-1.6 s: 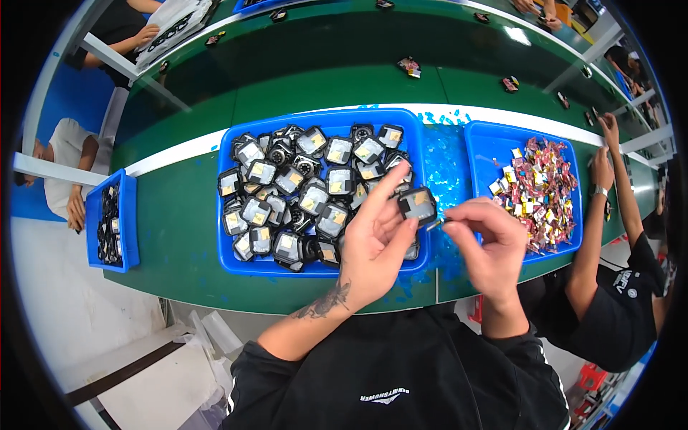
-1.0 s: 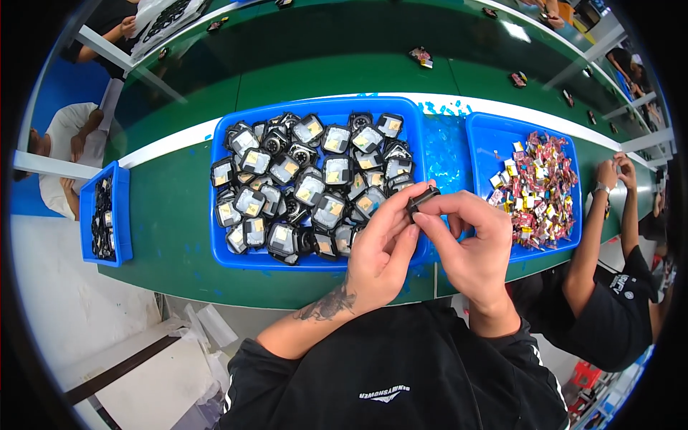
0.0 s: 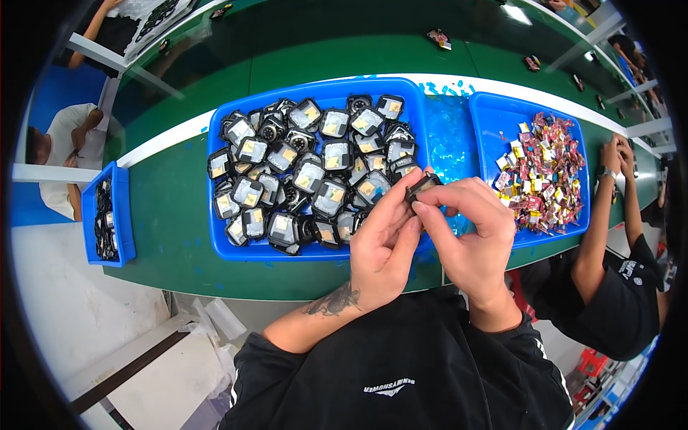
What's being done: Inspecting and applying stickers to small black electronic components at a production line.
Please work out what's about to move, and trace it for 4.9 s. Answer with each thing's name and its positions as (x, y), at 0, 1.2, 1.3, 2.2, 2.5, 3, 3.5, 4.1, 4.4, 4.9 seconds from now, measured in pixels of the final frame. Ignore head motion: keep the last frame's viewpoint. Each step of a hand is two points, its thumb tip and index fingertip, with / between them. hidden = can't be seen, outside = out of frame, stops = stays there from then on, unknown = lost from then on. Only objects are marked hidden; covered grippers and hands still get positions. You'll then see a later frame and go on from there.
black square watch casing: (424, 187) (410, 182) (413, 186) (403, 207) (415, 217) (417, 212) (391, 201) (324, 45) (327, 42) (406, 25)
red circuit board with battery: hidden (422, 220) (424, 222) (414, 234) (422, 231) (419, 220) (395, 210) (320, 41) (324, 39) (402, 21)
left hand: (418, 219)/(411, 167) (401, 216)/(423, 192) (401, 218)/(424, 194) (400, 228)/(408, 216) (409, 233)/(423, 215) (409, 226)/(412, 183) (399, 217)/(377, 167) unknown
right hand: (423, 206)/(427, 200) (436, 226)/(438, 212) (437, 226)/(438, 212) (434, 220)/(435, 211) (429, 230)/(436, 213) (426, 221)/(441, 193) (412, 210)/(418, 171) (326, 51)/(337, 26) (339, 40)/(349, 23) (335, 150)/(342, 137)

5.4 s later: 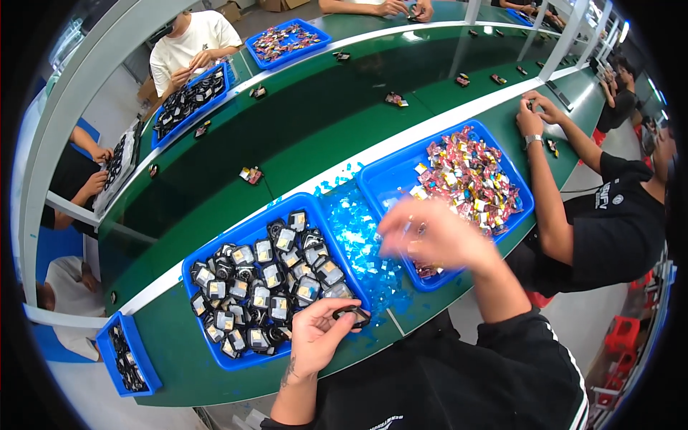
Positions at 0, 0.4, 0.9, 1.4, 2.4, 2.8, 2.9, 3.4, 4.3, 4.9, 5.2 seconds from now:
black square watch casing: (351, 316) (329, 289) (355, 248) (366, 266) (363, 269) (357, 253) (359, 253) (362, 252) (349, 255) (356, 277) (357, 277)
red circuit board with battery: hidden (462, 158) (433, 253) (400, 275) (395, 272) (382, 271) (382, 271) (377, 273) (370, 276) (378, 293) (365, 287)
left hand: (351, 319)/(353, 301) (328, 294)/(316, 272) (381, 290)/(375, 260) (374, 302)/(366, 290) (344, 287)/(343, 261) (331, 279)/(322, 247) (332, 282)/(324, 249) (337, 289)/(328, 255) (323, 296)/(328, 271) (345, 309)/(342, 298) (344, 307)/(347, 296)
right hand: (395, 241)/(390, 226) (458, 167)/(460, 165) (424, 253)/(427, 241) (374, 285)/(378, 279) (378, 272)/(373, 266) (349, 271)/(344, 264) (346, 272)/(343, 266) (343, 277)/(339, 272) (351, 289)/(349, 278) (353, 289)/(347, 275) (354, 297)/(349, 274)

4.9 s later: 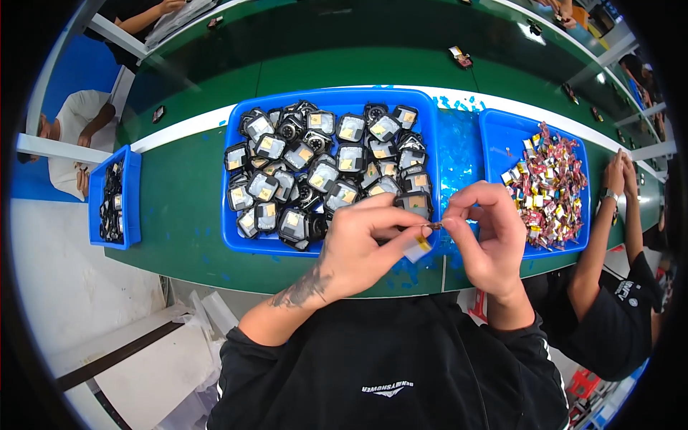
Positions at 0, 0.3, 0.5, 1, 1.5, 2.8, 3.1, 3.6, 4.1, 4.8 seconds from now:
black square watch casing: (413, 207) (414, 208) (413, 208) (413, 211) (414, 200) (409, 51) stops
red circuit board with battery: (426, 234) (417, 221) (417, 227) (414, 217) (414, 210) (403, 48) stops
black square watch casing: hidden hidden hidden hidden hidden hidden (300, 161) (366, 195) (439, 169) (416, 200)
red circuit board with battery: hidden hidden hidden hidden hidden hidden hidden (537, 134) (478, 216) (443, 214)
left hand: (419, 236)/(420, 222) (422, 233)/(428, 223) (414, 238)/(422, 219) (413, 232)/(421, 195) (409, 223)/(412, 177) (170, 239)/(142, 199) (293, 176)/(291, 143) (364, 194)/(371, 167) (460, 230)/(465, 196) (435, 232)/(440, 216)
right hand: (444, 219)/(450, 201) (441, 227)/(452, 200) (433, 228)/(443, 200) (424, 219)/(441, 201) (421, 216)/(438, 192) (319, 149)/(331, 138) (314, 165)/(321, 153) (540, 148)/(546, 145) (499, 214)/(500, 203) (454, 214)/(451, 202)

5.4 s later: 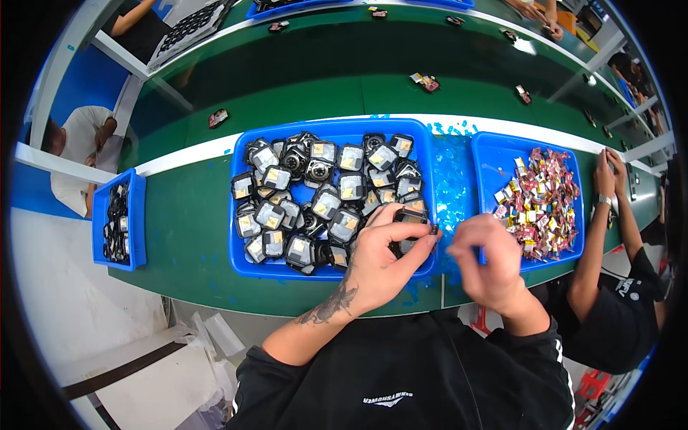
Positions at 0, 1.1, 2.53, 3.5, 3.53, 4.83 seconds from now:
black square watch casing: (411, 219) (424, 207) (422, 213) (410, 260) (410, 259) (410, 236)
red circuit board with battery: (433, 230) (421, 242) (421, 238) (426, 249) (426, 248) (411, 235)
left hand: (426, 240)/(430, 232) (419, 231)/(421, 189) (410, 230)/(411, 189) (417, 263)/(422, 253) (417, 263)/(422, 252) (405, 251)/(392, 221)
right hand: (458, 235)/(462, 230) (432, 225)/(433, 213) (430, 248)/(437, 225) (434, 259)/(444, 250) (432, 258)/(443, 248) (417, 246)/(428, 209)

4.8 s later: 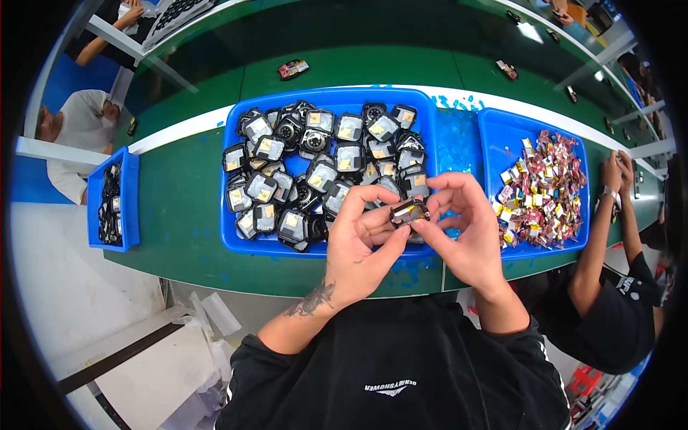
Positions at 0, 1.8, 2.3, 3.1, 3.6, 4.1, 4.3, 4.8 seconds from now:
black square watch casing: (410, 213) (491, 56) stops
red circuit board with battery: (411, 212) (487, 52) stops
black square watch casing: hidden (387, 206) (438, 173) (422, 183) (435, 198) (421, 193) (425, 196) (422, 189)
red circuit board with battery: hidden (549, 160) (517, 203) (454, 194) (457, 219) (445, 204) (449, 208) (461, 218)
left hand: (404, 228)/(390, 196) (379, 203)/(385, 184) (460, 220)/(471, 185) (448, 209)/(448, 205) (447, 226)/(454, 224) (439, 211)/(449, 210) (439, 215)/(448, 215) (424, 206)/(432, 167)
right hand: (417, 224)/(430, 184) (544, 165)/(547, 161) (525, 197)/(534, 194) (476, 205)/(485, 203) (463, 213)/(460, 199) (467, 199)/(466, 182) (461, 205)/(461, 182) (474, 219)/(481, 210)

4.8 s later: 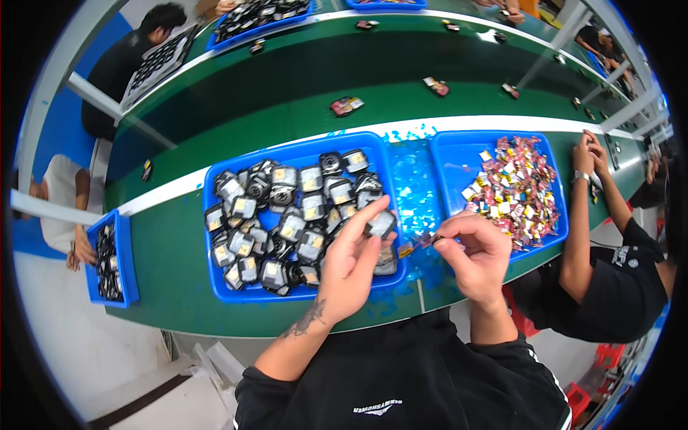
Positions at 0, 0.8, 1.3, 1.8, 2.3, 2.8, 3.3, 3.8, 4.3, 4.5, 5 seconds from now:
black square watch casing: (381, 224) (386, 226) (392, 234) (376, 225) (371, 240) (369, 257) (372, 269) (381, 252) (379, 247) (360, 226) (330, 102)
red circuit board with battery: (420, 243) (404, 258) (394, 267) (388, 253) (391, 262) (394, 277) (391, 257) (387, 250) (384, 242) (364, 219) (327, 97)
left hand: (384, 239)/(387, 202) (386, 253)/(384, 207) (386, 261)/(386, 218) (374, 246)/(363, 199) (377, 261)/(388, 237) (379, 274)/(383, 258) (387, 274)/(394, 263) (383, 270)/(369, 239) (381, 260)/(363, 241) (361, 253)/(337, 221) unknown
right hand: (433, 242)/(438, 233) (393, 240)/(392, 233) (389, 247)/(411, 245) (402, 263)/(407, 242) (398, 264)/(401, 255) (402, 263)/(401, 260) (400, 267)/(406, 252) (395, 259)/(408, 239) (391, 254)/(391, 224) (366, 227)/(357, 195) (334, 103)/(336, 85)

